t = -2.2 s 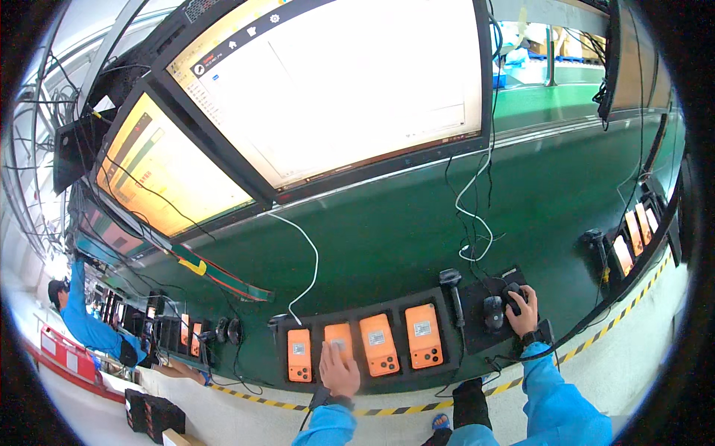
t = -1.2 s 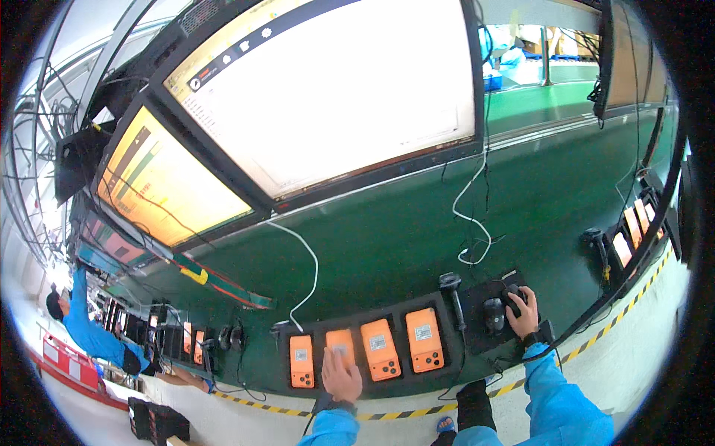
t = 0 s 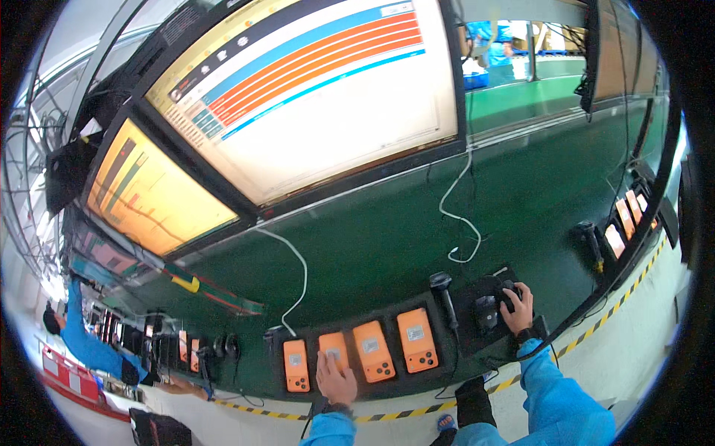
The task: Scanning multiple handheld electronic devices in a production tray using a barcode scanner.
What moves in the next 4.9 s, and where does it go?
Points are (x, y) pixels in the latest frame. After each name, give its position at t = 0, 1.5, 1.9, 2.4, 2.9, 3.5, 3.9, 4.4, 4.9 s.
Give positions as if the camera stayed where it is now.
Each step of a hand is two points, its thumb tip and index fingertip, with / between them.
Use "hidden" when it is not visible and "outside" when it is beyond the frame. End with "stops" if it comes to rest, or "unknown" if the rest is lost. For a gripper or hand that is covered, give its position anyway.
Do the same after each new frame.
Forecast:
right hand: (505, 306)/(508, 291) (489, 317)/(490, 298) (487, 315)/(490, 298) (488, 318)/(489, 298) (487, 318)/(489, 299) (488, 318)/(491, 299) (488, 318)/(491, 299) (489, 320)/(490, 303) (488, 322)/(489, 305)

